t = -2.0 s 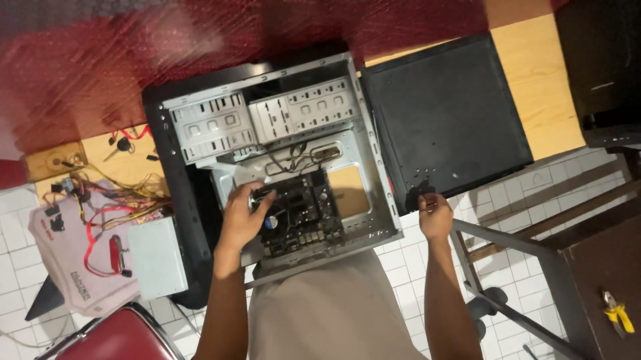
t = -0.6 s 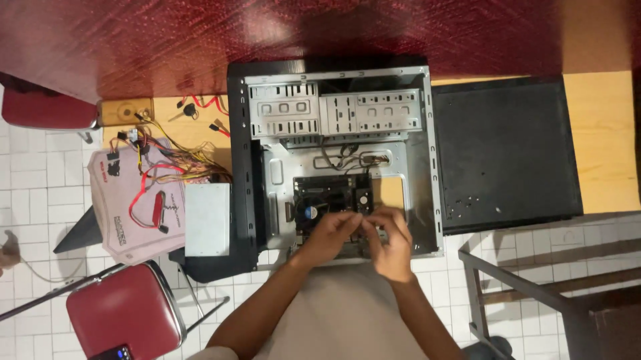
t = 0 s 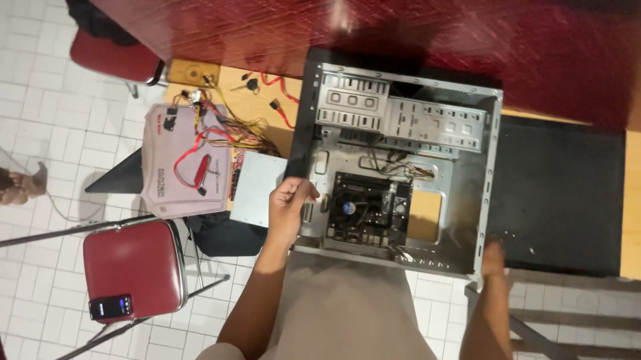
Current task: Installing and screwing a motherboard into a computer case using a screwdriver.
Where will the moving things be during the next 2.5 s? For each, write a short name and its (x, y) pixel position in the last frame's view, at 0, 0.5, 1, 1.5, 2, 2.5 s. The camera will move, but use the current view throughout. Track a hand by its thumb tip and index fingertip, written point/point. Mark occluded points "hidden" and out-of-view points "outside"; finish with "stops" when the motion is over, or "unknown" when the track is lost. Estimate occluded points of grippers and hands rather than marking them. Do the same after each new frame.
red-handled screwdriver: hidden (518, 229) (587, 298) (486, 240) (483, 236) (478, 225)
small metal screw: hidden hidden (353, 196) (364, 210) (373, 211) (371, 200)
left hand: (307, 182)/(313, 192) (309, 185)/(314, 178) (350, 202)/(356, 200) (356, 208)/(362, 203) (365, 211)/(372, 203) (367, 201)/(371, 198)
right hand: (479, 249)/(479, 254) (537, 244)/(533, 247) outside/(633, 317) (574, 260)/(545, 241) (565, 254)/(537, 236) (558, 243)/(531, 225)

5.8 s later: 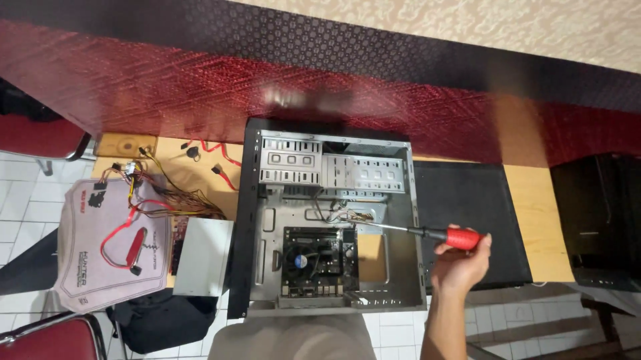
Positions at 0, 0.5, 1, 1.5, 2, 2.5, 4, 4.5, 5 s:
red-handled screwdriver: (431, 233) (377, 225) (324, 219) (320, 216) (305, 218) (275, 223) (283, 217) (287, 217) (295, 217)
right hand: (488, 239)/(464, 233) (414, 222)/(407, 221) (333, 210)/(339, 204) (330, 208)/(332, 202) (300, 226)/(303, 209) (280, 229)/(274, 212) (281, 226)/(285, 211) (280, 224)/(291, 208) (299, 228)/(298, 204)

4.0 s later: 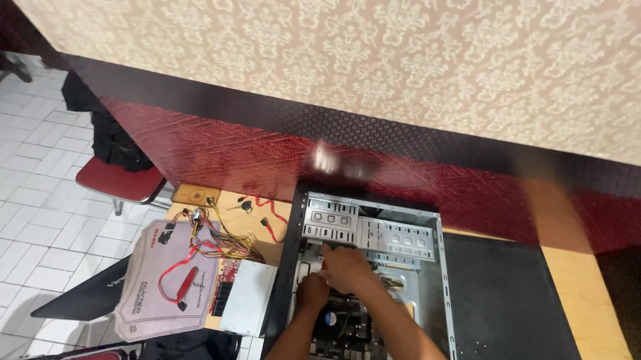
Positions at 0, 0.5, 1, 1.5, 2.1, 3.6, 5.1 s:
red-handled screwdriver: (324, 265) (328, 266) (335, 266) (333, 261) (340, 263) (333, 261) hidden
left hand: (322, 282)/(323, 288) (327, 277)/(325, 285) (325, 280)/(324, 287) (335, 287)/(324, 282) (326, 287)/(325, 286) (338, 281)/(329, 277) (334, 274)/(329, 272)
right hand: (322, 273)/(326, 260) (321, 271)/(332, 258) (338, 277)/(338, 255) (336, 270)/(335, 254) (341, 272)/(344, 252) (323, 267)/(339, 259) (322, 264)/(322, 267)

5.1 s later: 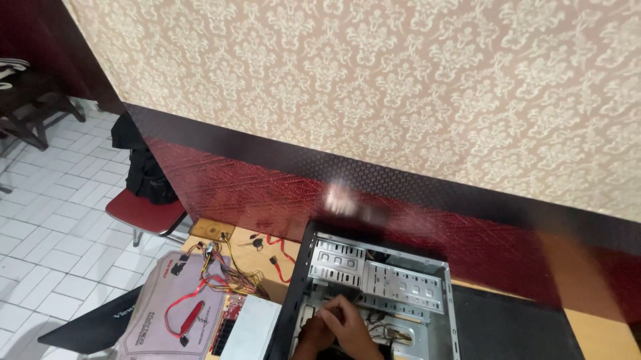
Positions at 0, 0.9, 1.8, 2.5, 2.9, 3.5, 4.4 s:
red-handled screwdriver: hidden (339, 316) (337, 316) (336, 311) (325, 310) (331, 314) (343, 309)
left hand: (337, 322)/(333, 320) (339, 326)/(325, 327) (344, 342)/(325, 336) (341, 340)/(326, 334) (334, 340)/(322, 334) (344, 338)/(324, 325) (348, 342)/(323, 328)
right hand: (324, 307)/(324, 311) (350, 296)/(338, 303) (335, 295)/(330, 304) (333, 292)/(327, 299) (332, 294)/(317, 290) (332, 311)/(340, 306) (343, 315)/(347, 295)

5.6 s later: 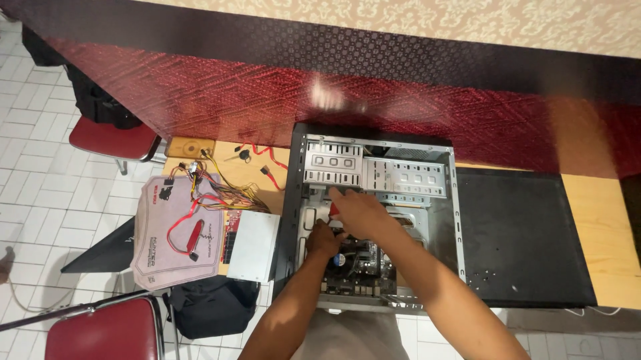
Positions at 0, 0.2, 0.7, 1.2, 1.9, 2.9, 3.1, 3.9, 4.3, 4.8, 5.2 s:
red-handled screwdriver: (334, 212) (335, 209) (338, 210) (327, 216) (326, 216) (340, 202) (342, 202) (338, 205) (331, 206) (326, 209) (322, 212)
left hand: (346, 233)/(325, 229) (346, 234)/(324, 228) (346, 234)/(322, 226) (346, 234)/(324, 227) (343, 234)/(333, 229) (553, 157)/(486, 111) (305, 191)/(313, 151) (301, 212)/(321, 218) (301, 213)/(315, 220) (301, 210)/(304, 217) (316, 225)/(300, 208)
right hand: (333, 219)/(337, 199) (334, 217)/(339, 197) (342, 218)/(344, 196) (334, 222)/(325, 202) (322, 220)/(326, 205) (336, 210)/(341, 195) (338, 210)/(345, 200) (331, 216)/(339, 204) (324, 212)/(337, 207) (332, 213)/(334, 218) (327, 206)/(329, 218)

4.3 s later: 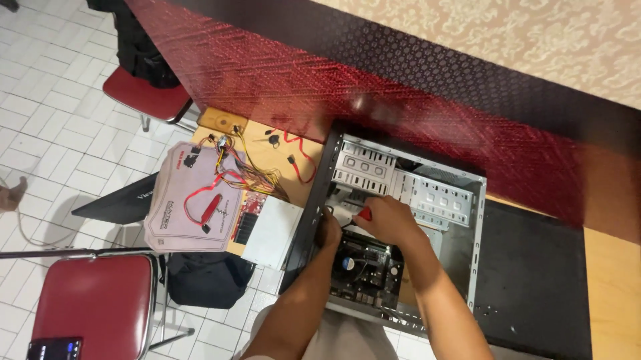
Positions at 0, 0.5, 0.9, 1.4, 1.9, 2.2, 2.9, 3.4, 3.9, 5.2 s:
red-handled screwdriver: (363, 215) (357, 217) (352, 219) (346, 221) (348, 219) (337, 228) (351, 224) (355, 222) (361, 220) (360, 223)
left hand: (322, 212)/(332, 222) (322, 210)/(321, 216) (334, 227)/(321, 207) (320, 206)/(333, 227) (322, 206)/(330, 222) (321, 206)/(331, 226) (327, 206)/(333, 224) (326, 206)/(337, 228) (328, 204)/(339, 229) (334, 206)/(337, 223)
right hand: (356, 220)/(368, 218) (358, 220)/(359, 227) (355, 213)/(356, 225) (336, 207)/(354, 205) (343, 212)/(354, 203) (336, 232)/(335, 216) (347, 217)/(362, 215) (354, 225)/(362, 208) (359, 222)/(371, 206) (361, 230)/(372, 211)

